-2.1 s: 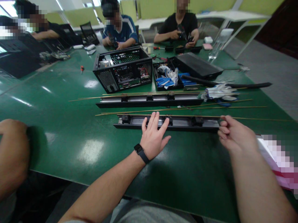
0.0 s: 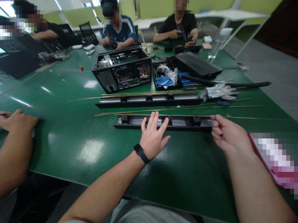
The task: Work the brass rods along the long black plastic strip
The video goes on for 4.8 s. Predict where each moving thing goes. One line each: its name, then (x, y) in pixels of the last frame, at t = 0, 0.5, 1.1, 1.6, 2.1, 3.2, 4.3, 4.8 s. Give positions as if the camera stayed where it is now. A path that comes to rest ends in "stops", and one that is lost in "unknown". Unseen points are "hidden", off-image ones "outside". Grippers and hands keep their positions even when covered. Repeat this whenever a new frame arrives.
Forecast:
thin brass rod: (193, 116) (193, 116) (190, 116) (186, 116) (181, 116) (174, 116) hidden hidden

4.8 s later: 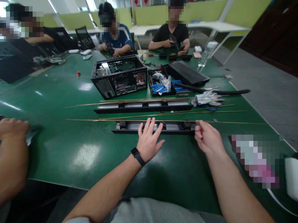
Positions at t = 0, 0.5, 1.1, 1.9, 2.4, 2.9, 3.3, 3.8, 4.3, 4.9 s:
thin brass rod: hidden hidden (166, 120) (164, 120) (163, 120) (162, 119) (159, 119) (158, 119) (156, 119) (151, 120)

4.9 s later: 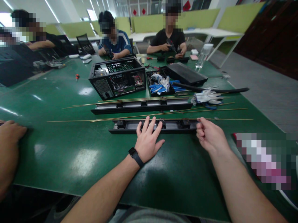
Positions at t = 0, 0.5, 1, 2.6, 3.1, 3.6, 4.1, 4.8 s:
thin brass rod: (150, 120) (147, 120) (142, 120) hidden (126, 120) (122, 120) (119, 120) (116, 120)

